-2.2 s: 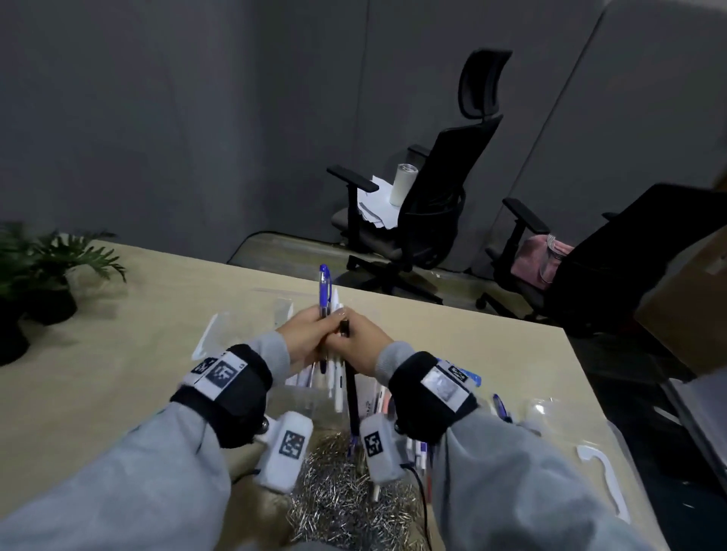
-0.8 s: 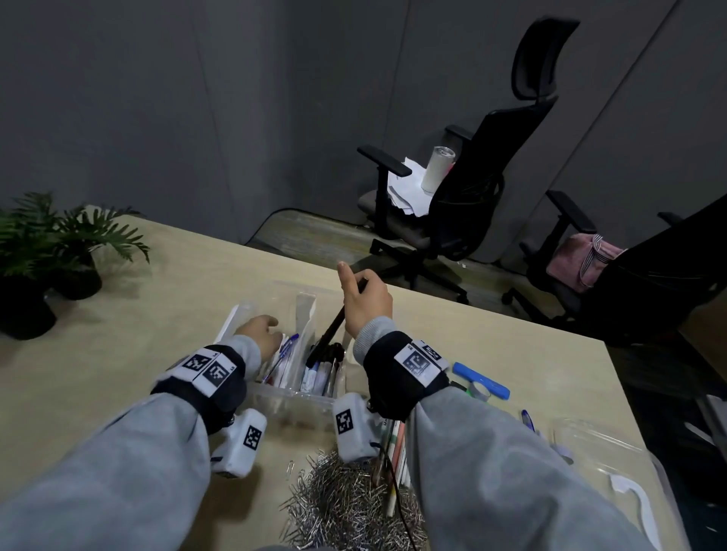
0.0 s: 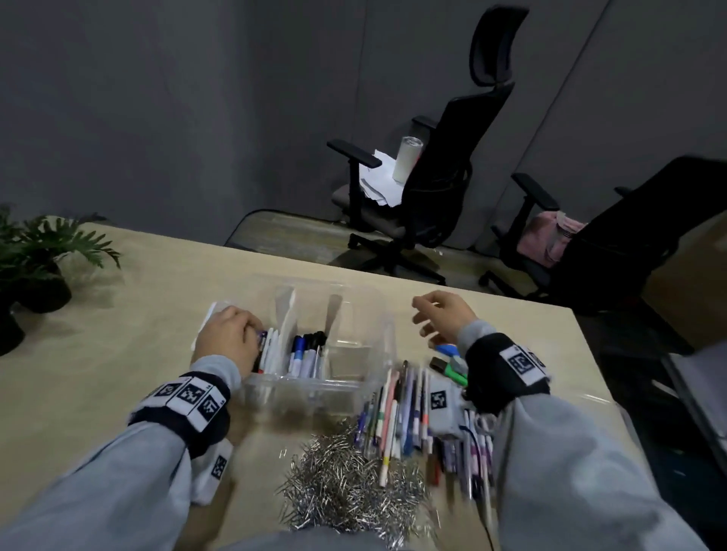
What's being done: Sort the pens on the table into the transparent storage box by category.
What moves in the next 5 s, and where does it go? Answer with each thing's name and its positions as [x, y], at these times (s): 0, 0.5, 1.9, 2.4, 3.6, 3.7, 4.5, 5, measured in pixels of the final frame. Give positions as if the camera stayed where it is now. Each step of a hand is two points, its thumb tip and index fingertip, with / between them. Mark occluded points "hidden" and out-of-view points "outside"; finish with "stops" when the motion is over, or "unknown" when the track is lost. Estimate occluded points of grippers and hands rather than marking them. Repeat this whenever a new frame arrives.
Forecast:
bunch of pale pens: hidden hidden [471, 417] [330, 298] [261, 344] hidden hidden hidden
lavender pen: hidden hidden hidden [322, 297] [289, 305] [274, 310] hidden hidden
left hand: [244, 326]/[257, 329] [287, 333]/[297, 331] [289, 327]/[292, 327] [355, 296]/[353, 305] [241, 309]/[239, 292] [230, 301]/[233, 290] [253, 326]/[261, 316] [254, 327]/[267, 326]
right hand: [414, 299]/[416, 308] [449, 439]/[473, 441] [452, 429]/[461, 438] [324, 343]/[320, 327] [300, 244]/[301, 278] [274, 249]/[282, 286] [493, 433]/[496, 433] [450, 442]/[498, 423]

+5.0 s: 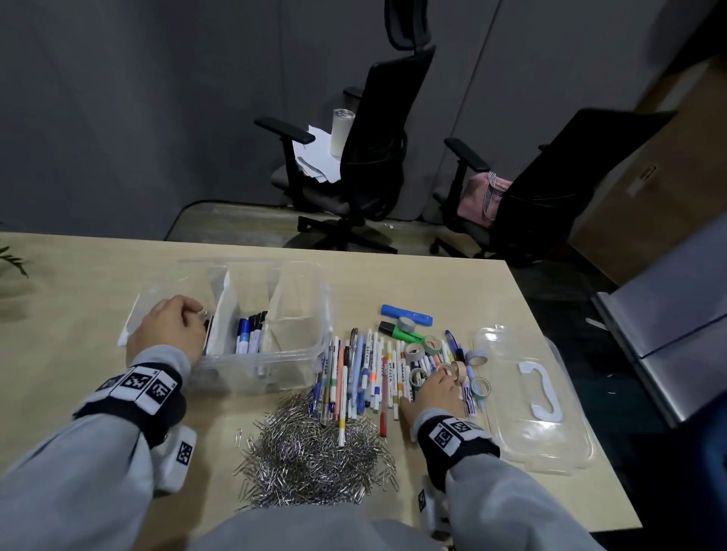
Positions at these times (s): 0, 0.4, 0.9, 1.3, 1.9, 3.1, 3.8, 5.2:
bunch of black and grey pens: hidden hidden hidden [415, 411] [418, 405] [325, 290] [186, 290] [206, 304]
white pen with blue band: hidden hidden hidden hidden hidden [337, 274] [211, 286] [277, 288]
left hand: [185, 314]/[200, 312] [182, 312]/[199, 310] [183, 313]/[202, 311] [184, 312]/[202, 312] [184, 312]/[203, 313] [268, 266]/[282, 280] [199, 266]/[202, 274] [212, 308]/[194, 312]
right hand: [400, 395]/[443, 370] [394, 394]/[440, 372] [392, 399]/[424, 387] [408, 400]/[422, 395] [409, 403]/[428, 393] [315, 293]/[318, 304] [185, 288]/[191, 290] [299, 249]/[276, 284]

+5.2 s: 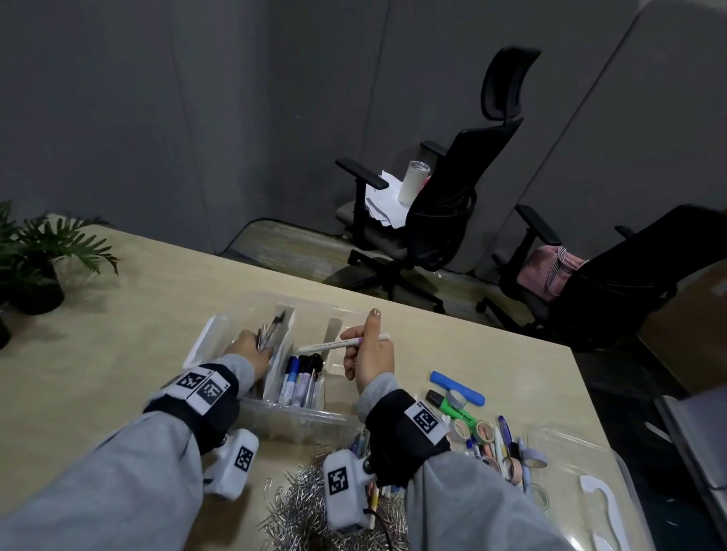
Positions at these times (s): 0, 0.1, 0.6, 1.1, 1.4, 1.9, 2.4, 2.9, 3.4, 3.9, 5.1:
bunch of black and grey pens: [266, 337] [268, 365] [256, 368] [256, 368] [256, 368] [256, 368] hidden hidden hidden hidden hidden
white pen with blue band: [342, 343] [335, 345] [267, 367] hidden hidden hidden hidden hidden hidden hidden hidden
bunch of white pens with orange bands: hidden hidden hidden [442, 456] [442, 456] [433, 443] [437, 444] [446, 379] [281, 325] [234, 312] [265, 372]
left hand: [272, 346]/[254, 344] [267, 343]/[249, 335] [226, 325]/[242, 321] [248, 342]/[260, 342] [249, 346]/[262, 346] [250, 345]/[261, 346] [248, 344]/[261, 346] [305, 324]/[314, 328] [310, 325]/[314, 344] [251, 303]/[251, 311] [243, 344]/[252, 338]
right hand: [373, 310]/[343, 340] [356, 312]/[340, 341] [263, 320]/[291, 322] [455, 409]/[458, 417] [421, 481]/[450, 471] [410, 466]/[447, 461] [431, 463]/[438, 469] [432, 400]/[441, 394] [286, 376]/[302, 343] [318, 363]/[314, 375] [428, 345]/[433, 341]

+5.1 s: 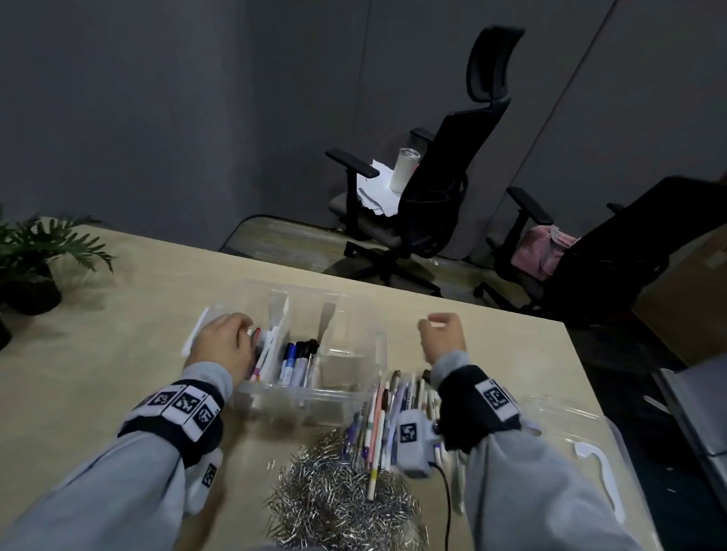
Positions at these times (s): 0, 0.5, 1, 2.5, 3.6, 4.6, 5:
bunch of light blue and white pens: hidden [407, 418] [407, 411] [324, 312] [249, 303] [245, 371] [268, 340]
dark gel pens: hidden hidden hidden [346, 312] [307, 328] [243, 337] hidden
left hand: [239, 330]/[247, 324] [241, 333]/[251, 332] [240, 331]/[250, 330] [282, 305]/[292, 314] [256, 314]/[251, 309] [214, 335]/[237, 320] [260, 371]/[260, 367]
right hand: [419, 323]/[425, 319] [404, 419]/[452, 408] [403, 415]/[431, 415] [318, 340]/[319, 347] [291, 338]/[289, 347] [239, 335]/[239, 339] [375, 331]/[367, 320]

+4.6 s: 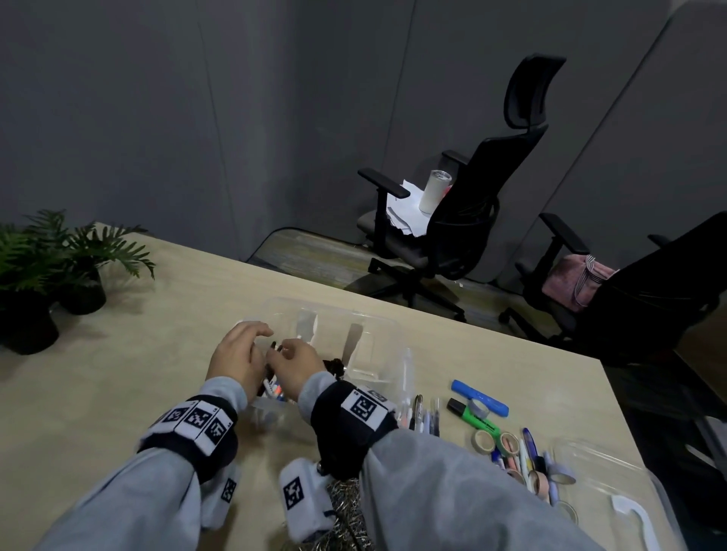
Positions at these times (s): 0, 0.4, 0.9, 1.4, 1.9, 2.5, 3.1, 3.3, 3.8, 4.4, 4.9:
bunch of light blue and white pens: [273, 387] [295, 357] hidden hidden hidden hidden hidden hidden hidden hidden hidden
bunch of blue-capped ballpoint pens: hidden hidden [501, 501] [499, 476] [502, 477] [494, 506] [481, 486] [476, 478] [472, 498] [517, 435] [363, 329]
small pale green tape roll: hidden hidden hidden hidden hidden [476, 537] [456, 501] [452, 491] [458, 496] stops
left hand: [245, 349]/[268, 336] [286, 388]/[285, 384] [280, 393]/[291, 363] [299, 353]/[313, 346] [296, 356]/[309, 347] [294, 357]/[306, 350] [292, 357]/[306, 353] [292, 355]/[306, 352] [291, 354]/[306, 352] [304, 349]/[314, 344] [350, 366]/[353, 382]
right hand: [270, 352]/[269, 355] [405, 358]/[397, 346] [517, 464]/[509, 462] [485, 506]/[496, 490] [484, 503]/[486, 501] [485, 526]/[503, 510] [458, 478]/[498, 497] [450, 460]/[492, 487] [460, 478]/[466, 487] [510, 425]/[505, 428] [350, 332]/[345, 333]

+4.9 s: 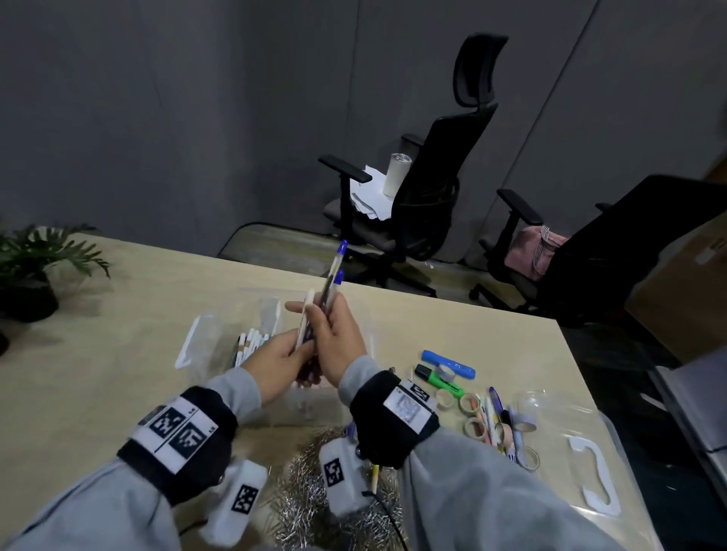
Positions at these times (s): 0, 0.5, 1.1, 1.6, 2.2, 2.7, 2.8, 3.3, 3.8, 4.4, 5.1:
bunch of blue-capped ballpoint pens: [324, 301] [247, 325] [263, 335] [253, 326] [226, 341] [248, 348] [249, 366] hidden hidden hidden hidden
bunch of white, orange and black pens: [496, 428] [496, 428] hidden hidden hidden hidden hidden [492, 427] [489, 437] [475, 436] [465, 462]
left hand: [314, 339]/[318, 353] [240, 350]/[239, 367] [253, 364]/[243, 368] [249, 350]/[235, 364] [231, 352]/[216, 365] [258, 322]/[236, 335] [261, 329]/[240, 336] [258, 343]/[264, 337] [255, 344]/[264, 341] [257, 346]/[263, 351] [255, 344]/[262, 350]
right hand: [311, 305]/[305, 307] [345, 331]/[345, 318] [439, 364]/[434, 362] [417, 363]/[413, 358] [390, 362]/[389, 351] [410, 373]/[407, 367] [426, 380]/[423, 375] [472, 464]/[475, 448] [486, 462]/[503, 451] [452, 455]/[491, 456] [466, 459]/[477, 476]

